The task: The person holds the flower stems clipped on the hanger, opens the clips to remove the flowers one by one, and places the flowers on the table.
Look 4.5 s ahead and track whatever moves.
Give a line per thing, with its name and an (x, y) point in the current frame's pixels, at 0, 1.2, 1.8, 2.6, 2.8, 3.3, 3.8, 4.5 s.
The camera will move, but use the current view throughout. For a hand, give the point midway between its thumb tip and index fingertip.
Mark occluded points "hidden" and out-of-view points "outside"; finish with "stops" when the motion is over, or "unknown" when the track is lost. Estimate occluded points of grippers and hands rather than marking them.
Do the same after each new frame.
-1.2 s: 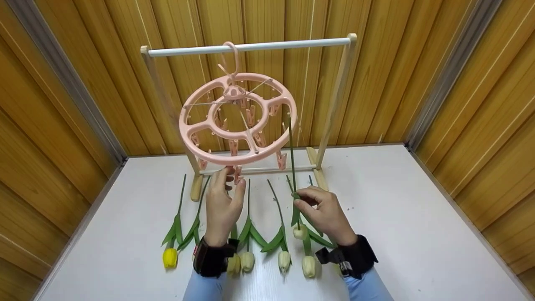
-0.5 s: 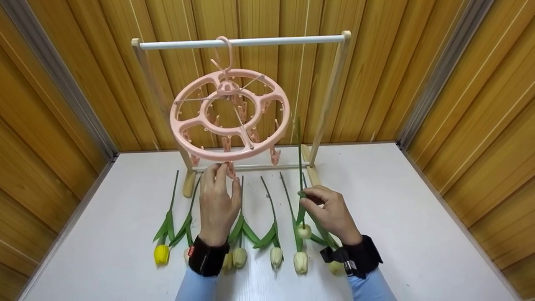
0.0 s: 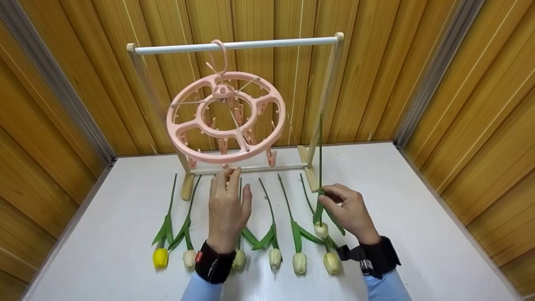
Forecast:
white tulip with green stem: (321, 196) (353, 187) (351, 196) (344, 203) (344, 205) (342, 210) (340, 213) (338, 214)
left hand: (249, 180) (282, 195) (282, 196) (287, 203) (288, 206) (293, 212) (300, 218) (303, 221)
right hand: (322, 197) (356, 190) (353, 196) (348, 203) (347, 204) (345, 209) (342, 213) (343, 218)

